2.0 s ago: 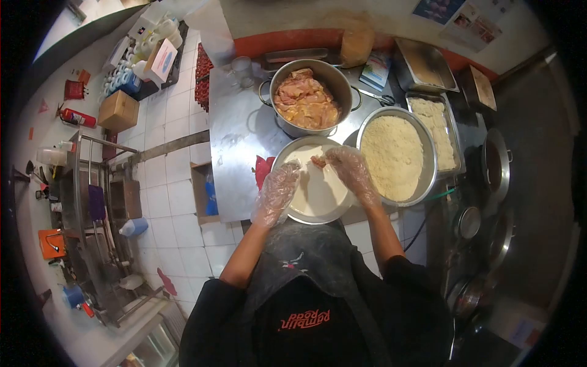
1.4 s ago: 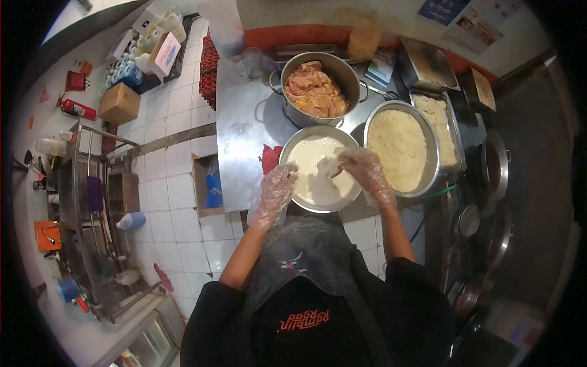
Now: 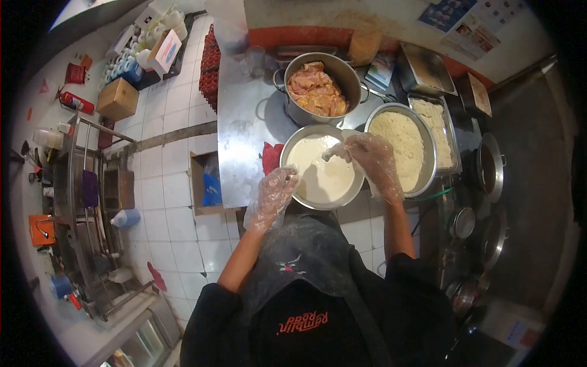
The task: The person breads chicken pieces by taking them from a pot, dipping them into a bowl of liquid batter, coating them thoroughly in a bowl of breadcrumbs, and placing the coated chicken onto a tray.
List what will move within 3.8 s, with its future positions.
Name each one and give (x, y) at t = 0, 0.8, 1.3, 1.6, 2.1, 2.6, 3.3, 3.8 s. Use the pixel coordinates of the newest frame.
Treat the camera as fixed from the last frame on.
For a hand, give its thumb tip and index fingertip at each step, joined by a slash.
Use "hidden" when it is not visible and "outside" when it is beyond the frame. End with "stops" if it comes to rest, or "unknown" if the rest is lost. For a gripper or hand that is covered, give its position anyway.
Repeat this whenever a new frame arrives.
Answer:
chicken piece: (334, 152) (334, 155) (340, 152) (405, 130) (401, 159) stops
left hand: (296, 179)/(293, 172) (297, 179)/(295, 173) (308, 183)/(305, 176) (334, 175)/(331, 168) (395, 156)/(389, 148) (389, 129)/(379, 120) (391, 137)/(385, 132) (388, 142)/(385, 135)
right hand: (353, 147)/(350, 145) (345, 151)/(347, 147) (361, 144)/(363, 139) (418, 140)/(419, 131) (433, 159)/(433, 154) (410, 137)/(404, 131) (398, 129)/(392, 126) (382, 148)/(377, 142)

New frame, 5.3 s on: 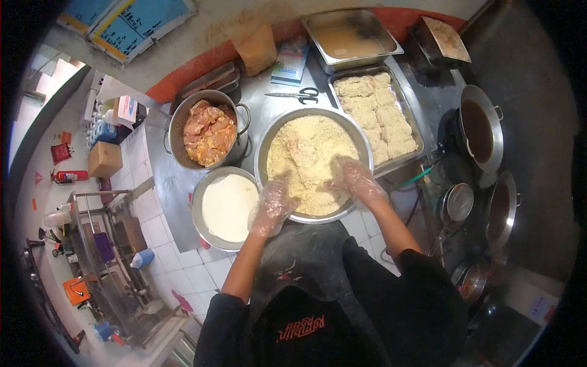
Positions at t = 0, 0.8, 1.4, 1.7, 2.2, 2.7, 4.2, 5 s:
left hand: (302, 197)/(291, 172) (294, 162)/(284, 150) (272, 181)/(269, 174) (275, 185)/(273, 178) (286, 155)/(313, 158) (286, 179)/(292, 171) (145, 243)/(146, 233) (113, 250)/(108, 250)
right hand: (325, 186)/(334, 159) (302, 132)/(301, 128) (278, 157)/(276, 155) (314, 121)/(299, 128) (328, 146)/(324, 140) (337, 163)/(336, 155) (347, 164)/(348, 159) (294, 200)/(296, 192)

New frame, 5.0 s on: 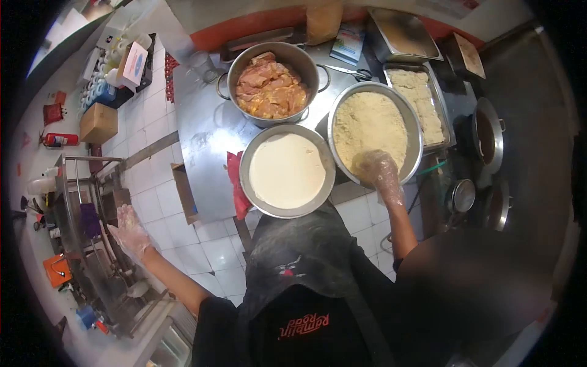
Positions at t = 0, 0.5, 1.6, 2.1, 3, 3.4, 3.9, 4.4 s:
left hand: (120, 217)/(112, 218) (140, 203)/(134, 200) (175, 236)/(170, 232) (178, 226)/(179, 224) (172, 201)/(179, 190) (153, 193)/(152, 191) (197, 216)/(197, 216) (188, 216)/(181, 211)
right hand: (366, 164)/(367, 157) (364, 168)/(363, 163) (343, 121)/(343, 120) (346, 118)/(348, 116) (206, 199)/(206, 196) (312, 151)/(312, 144) (363, 147)/(364, 141) (376, 115)/(379, 110)

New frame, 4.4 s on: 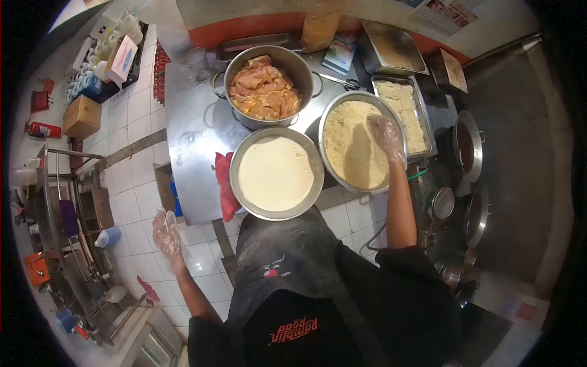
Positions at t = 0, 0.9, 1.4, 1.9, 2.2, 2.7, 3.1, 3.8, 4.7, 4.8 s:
chicken piece: hidden (372, 125) (378, 131) (379, 138) (367, 154) (430, 109) (403, 93) hidden hidden hidden
left hand: (173, 217)/(167, 211) (337, 171)/(330, 160) (362, 134)/(367, 124) (379, 143)/(373, 132) (360, 156)/(348, 148) (364, 153)/(356, 146) (366, 152)/(355, 147) (375, 152)/(363, 142) (236, 229)/(231, 213) (231, 232)/(225, 217)
right hand: (365, 123)/(368, 118) (377, 136)/(366, 119) (393, 120)/(384, 111) (405, 134)/(385, 131) (385, 153)/(372, 142) (440, 104)/(432, 103) (416, 88)/(408, 87) (409, 95)/(408, 95) (238, 90)/(238, 86) (243, 88)/(243, 84)

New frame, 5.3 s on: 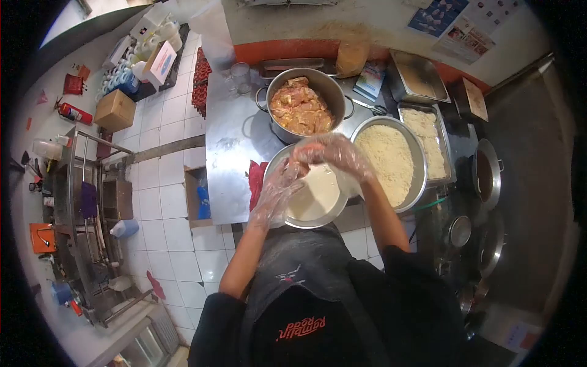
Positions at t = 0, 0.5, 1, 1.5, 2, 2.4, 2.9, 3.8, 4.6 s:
chicken piece: (307, 154) (309, 185) (297, 184) (299, 181) (305, 171) (310, 174) (314, 175) (311, 177) (313, 163)
left hand: (292, 178)/(291, 162) (297, 190)/(297, 184) (282, 183)/(279, 179) (283, 183)/(282, 176) (309, 173)/(308, 167) (311, 173)/(310, 168) (312, 174)/(312, 169) (313, 172)/(312, 167) (269, 180)/(263, 171)
right hand: (307, 158)/(303, 157) (322, 182)/(320, 179) (310, 180)/(313, 182) (314, 173)/(317, 172) (311, 174)/(314, 170) (314, 174)/(319, 170) (316, 180)/(320, 170) (311, 177)/(317, 176) (315, 168)/(320, 167)

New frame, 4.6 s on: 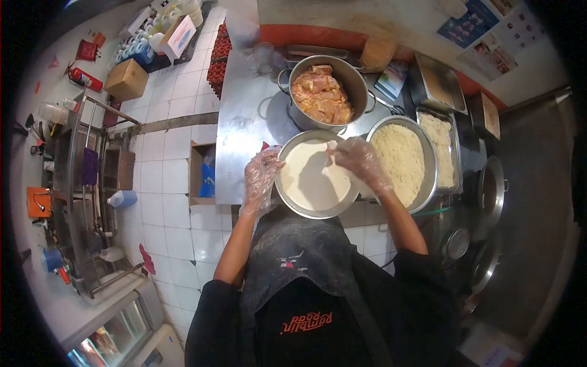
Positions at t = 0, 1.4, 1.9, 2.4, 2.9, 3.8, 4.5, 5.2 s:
chicken piece: (331, 152) (331, 156) (331, 155) (330, 155) (320, 159) (412, 148) (401, 169) hidden
left hand: (283, 163)/(278, 153) (275, 178)/(270, 165) (276, 181)/(271, 169) (277, 182)/(273, 169) (277, 182)/(273, 170) (301, 175)/(295, 161) (395, 148)/(381, 137) (375, 173)/(387, 160)
right hand: (332, 158)/(337, 157) (337, 152)/(347, 156) (340, 153)/(346, 152) (337, 154)/(344, 152) (320, 159)/(334, 161) (419, 160)/(418, 154) (411, 155)/(413, 150) (429, 163)/(420, 162)

